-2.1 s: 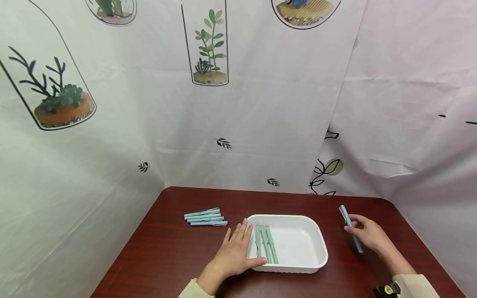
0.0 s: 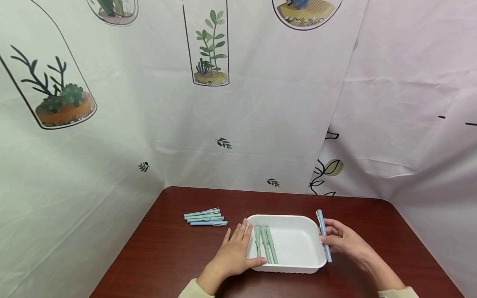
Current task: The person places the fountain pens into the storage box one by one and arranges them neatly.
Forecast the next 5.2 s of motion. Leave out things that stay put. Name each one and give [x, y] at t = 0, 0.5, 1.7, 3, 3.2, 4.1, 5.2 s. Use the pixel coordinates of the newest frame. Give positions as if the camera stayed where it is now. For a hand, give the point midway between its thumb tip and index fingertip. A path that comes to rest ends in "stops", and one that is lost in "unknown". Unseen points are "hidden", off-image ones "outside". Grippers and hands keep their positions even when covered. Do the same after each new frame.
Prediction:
light blue fountain pen: [324, 235] [316, 236] [299, 237] [286, 240] [285, 240] [280, 243] [278, 244]
right hand: [320, 232] [311, 233] [295, 234] [281, 239] [280, 241] [275, 247] [274, 248]

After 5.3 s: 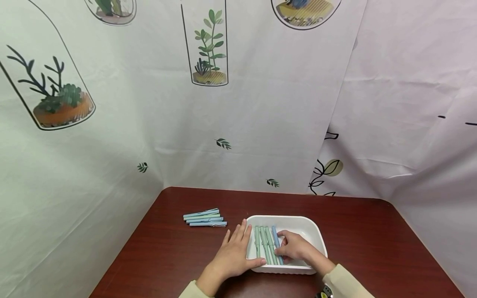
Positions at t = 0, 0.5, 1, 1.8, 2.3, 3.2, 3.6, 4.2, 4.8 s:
right hand: [274, 248] [276, 247] [280, 242] [301, 235] [309, 240] [310, 246] stops

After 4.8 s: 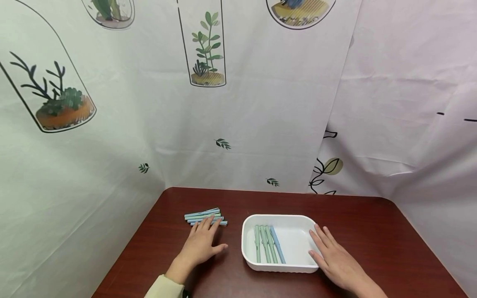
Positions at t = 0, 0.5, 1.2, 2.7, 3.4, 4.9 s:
light blue fountain pen: [209, 223] [209, 223] [209, 223] [214, 226] [228, 226] [267, 230]
left hand: [219, 235] [212, 230] [210, 231] [211, 229] [225, 220] [266, 225]

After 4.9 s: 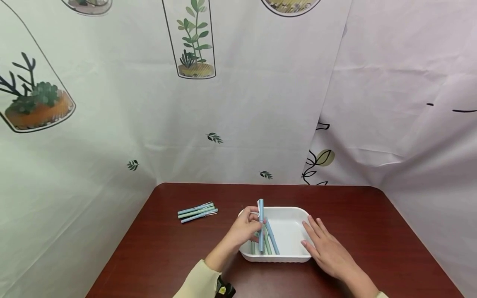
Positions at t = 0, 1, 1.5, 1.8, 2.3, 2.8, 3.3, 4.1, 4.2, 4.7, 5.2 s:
light blue fountain pen: [261, 225] [287, 228] [292, 230] stops
left hand: [260, 220] [285, 225] [291, 230] [293, 232] [294, 234] [295, 241] [292, 238] [284, 226] [281, 224] [251, 217] [221, 215]

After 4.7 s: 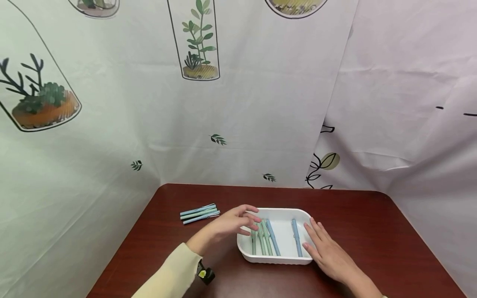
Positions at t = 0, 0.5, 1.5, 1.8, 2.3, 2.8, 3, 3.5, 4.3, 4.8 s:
light blue fountain pen: [202, 217] [202, 217] [202, 217] [202, 217] [201, 218] [203, 220] [205, 221] [216, 214] [243, 219] [263, 227]
left hand: [253, 220] [223, 217] [199, 221] [199, 221] [195, 221] [196, 224] [199, 226] [213, 218] [241, 225] [263, 233]

